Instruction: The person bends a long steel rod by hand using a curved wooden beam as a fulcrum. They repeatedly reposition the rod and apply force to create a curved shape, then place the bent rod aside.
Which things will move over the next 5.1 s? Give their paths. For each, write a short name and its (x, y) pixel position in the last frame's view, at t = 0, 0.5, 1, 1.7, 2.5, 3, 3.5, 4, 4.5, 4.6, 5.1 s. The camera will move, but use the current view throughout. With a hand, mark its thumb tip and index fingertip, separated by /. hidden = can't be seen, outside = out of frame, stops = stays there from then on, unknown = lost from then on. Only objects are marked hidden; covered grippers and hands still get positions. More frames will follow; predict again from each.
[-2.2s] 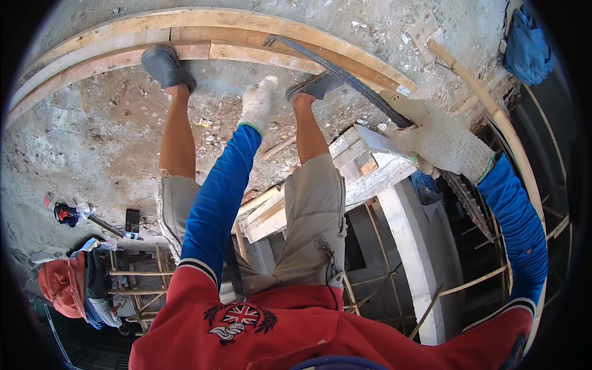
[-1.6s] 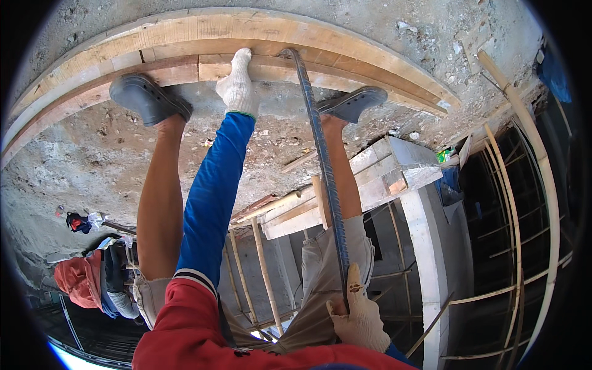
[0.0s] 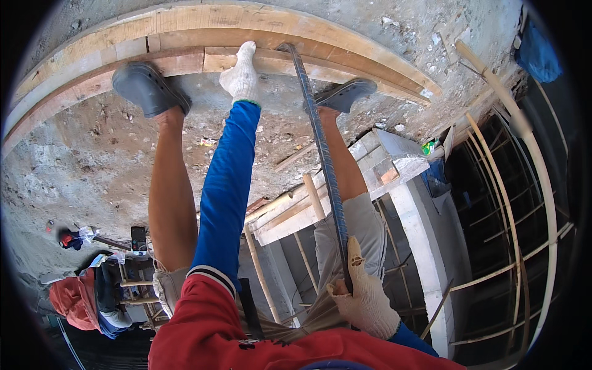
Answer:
hooked steel rebar pry bar: (321, 143) (439, 66) (433, 52) (392, 116) (408, 1) (398, 134) (427, 140) (477, 100) (438, 64) (458, 78) (450, 134)
light wooden batten with nails: (328, 72) (330, 73) (337, 75) (331, 71) (337, 79) (337, 78) (347, 83) (350, 83) stops
left hand: (251, 41)/(241, 47) (245, 43)/(236, 52) (246, 43)/(236, 49) (256, 42)/(242, 51) (247, 51)/(229, 59) (245, 49)/(239, 55) (243, 52)/(231, 51) (235, 51)/(220, 49) (229, 58)/(218, 57) (230, 58)/(219, 56) (224, 64)/(210, 58)
right hand: (334, 286)/(353, 241) (527, 130)/(514, 91) (522, 122)/(510, 85) (455, 235)/(465, 218) (509, 70)/(495, 42) (431, 211)/(437, 194) (449, 200)/(454, 185) (513, 123)/(511, 109) (504, 61)/(501, 48) (506, 93)/(505, 83) (471, 176)/(476, 168)

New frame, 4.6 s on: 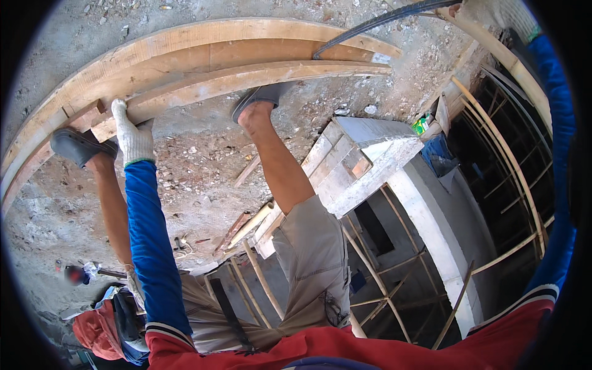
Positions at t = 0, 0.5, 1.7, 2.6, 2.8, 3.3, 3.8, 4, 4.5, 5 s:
hooked steel rebar pry bar: (388, 17) (418, 100) (403, 36) (430, 106) (435, 110) (454, 70) (448, 57) (430, 48) (415, 29) (449, 93)
light wooden batten with nails: (254, 75) (259, 76) (267, 93) (281, 124) (296, 131) (278, 101) (269, 91) (268, 100) (280, 109) (277, 110)
left hand: (119, 100)/(122, 98) (114, 109)/(112, 104) (108, 160)/(110, 150) (132, 226)/(135, 202) (155, 260)/(156, 234) (101, 204)/(107, 188) (85, 176)/(92, 159) (89, 195)/(97, 176) (107, 209)/(112, 192) (119, 198)/(125, 184)
right hand: (466, 13)/outside (458, 148)/(464, 137) (472, 40)/(470, 32) (460, 150)/(464, 143) (460, 144)/(464, 138) (480, 73)/(479, 68) (459, 36)/(447, 25) (441, 18)/(429, 10) outside (474, 113)/(474, 102)

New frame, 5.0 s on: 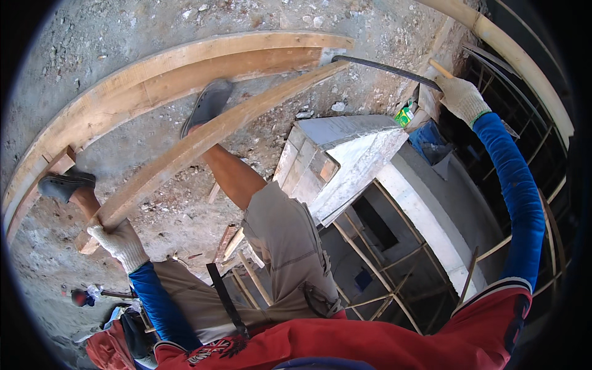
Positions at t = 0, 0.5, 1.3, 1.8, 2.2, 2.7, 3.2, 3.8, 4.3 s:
hooked steel rebar pry bar: (407, 75) (404, 51) (338, 7) (396, 66) (361, 125) (353, 140) (369, 147) (405, 100) (355, 31)
light wooden batten with nails: (217, 129) (214, 131) (219, 131) (210, 141) (236, 199) (310, 219) (291, 231) (227, 159) (221, 159)
left hand: (91, 228)/(95, 216) (82, 229)/(86, 216) (85, 227)/(89, 214) (100, 243)/(104, 229) (170, 314)/(160, 284) (263, 352)/(237, 320) (239, 369)/(203, 316) (116, 269)/(117, 255) (113, 261)/(119, 251)
right hand: (441, 92)/(439, 80) (435, 55)/(434, 46) outside (417, 75)/(418, 70) (371, 175)/(379, 164) (339, 172)/(343, 174) (360, 175)/(361, 177) (435, 128)/(432, 116) outside

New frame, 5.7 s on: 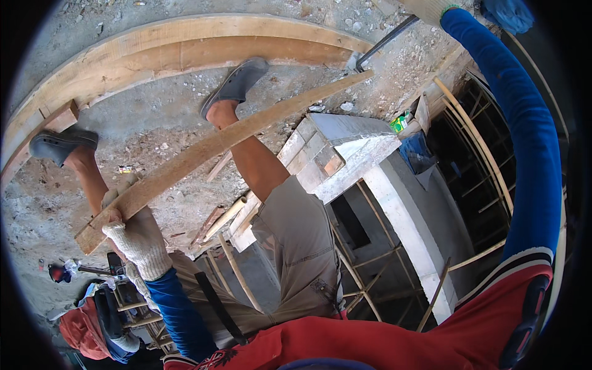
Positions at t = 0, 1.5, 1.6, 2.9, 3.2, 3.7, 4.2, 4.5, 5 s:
hooked steel rebar pry bar: (398, 31) (404, 62) (412, 69) (417, 105) (400, 163) (400, 135) (416, 115) (427, 125) (433, 105)
light wooden batten with nails: (236, 133) (233, 154) (245, 165) (227, 155) (281, 196) (314, 199) (317, 206) (312, 220) (285, 224)
left hand: (109, 221)/(113, 191) (114, 235)/(118, 208) (132, 255)/(128, 221) (152, 221)/(144, 203) (228, 291)/(189, 252) (256, 324)/(210, 282) (262, 325)/(225, 290) (266, 315)/(227, 283) (249, 297)/(207, 265)
right hand: (408, 9)/(407, 6) (426, 51)/(426, 49) (432, 66)/(433, 64) (442, 146)/(447, 143) (401, 213)/(401, 218) (410, 174)/(415, 173) (427, 167)/(435, 161) (449, 161)/(457, 157) (453, 154)/(463, 144)

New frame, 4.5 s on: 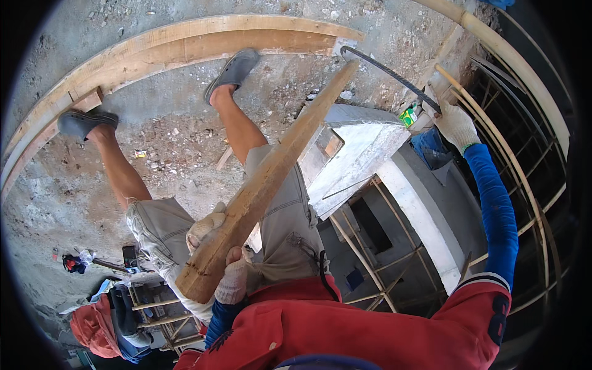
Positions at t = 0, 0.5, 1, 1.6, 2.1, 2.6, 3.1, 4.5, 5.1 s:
hooked steel rebar pry bar: (407, 84) (407, 64) (422, 37) (418, 9) (452, 86) (404, 98) (406, 47) (325, 178) (229, 164)
light wooden batten with nails: (282, 157) (271, 159) (275, 158) (273, 157) (276, 156) (285, 160) (271, 159) (279, 95) (249, 97)
left hand: (238, 254)/(207, 223) (223, 234)/(192, 209) (227, 243)/(205, 217) (224, 241)/(195, 213) (226, 245)/(196, 215) (236, 254)/(198, 218) (217, 252)/(189, 217) (230, 113)/(226, 108) (142, 159)/(142, 162)
right hand: (437, 115)/(445, 110) (438, 105)/(447, 96) (450, 105)/(461, 97) (426, 54)/(437, 49) (480, 145)/(489, 139) (444, 146)/(450, 135) (439, 103)/(447, 97) (305, 267)/(308, 269) (249, 236)/(254, 235)

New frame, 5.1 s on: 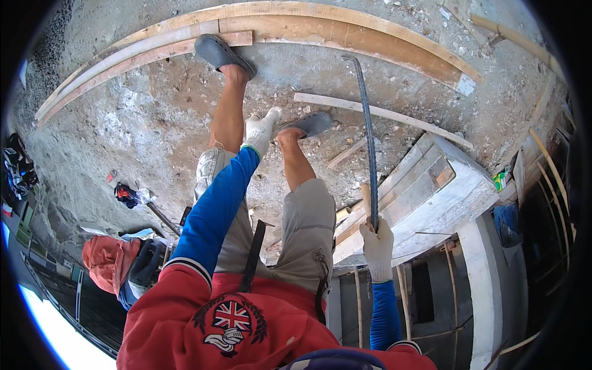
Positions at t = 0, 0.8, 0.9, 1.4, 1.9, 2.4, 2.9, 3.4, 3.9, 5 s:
hooked steel rebar pry bar: (371, 143) (247, 122) (234, 120) (237, 69) (341, 16) (336, 26) (355, 25) (298, 54) (267, 60) outside
left hand: (276, 109)/(273, 115) (240, 102)/(241, 101) (230, 92)/(233, 93) (233, 45)/(237, 58) (227, 38)/(224, 49) (228, 36)/(225, 42) (228, 32)/(222, 37) (225, 37)/(222, 44) (201, 35)/(202, 49) (206, 34)/(207, 52)
right hand: (363, 225)/(367, 226) (239, 180)/(255, 176) (223, 180)/(242, 176) (211, 135)/(251, 103) (402, 19)/(401, 24) (393, 38)/(395, 40) (438, 36)/(428, 31) (349, 128)/(348, 96) (259, 166)/(271, 117) outside

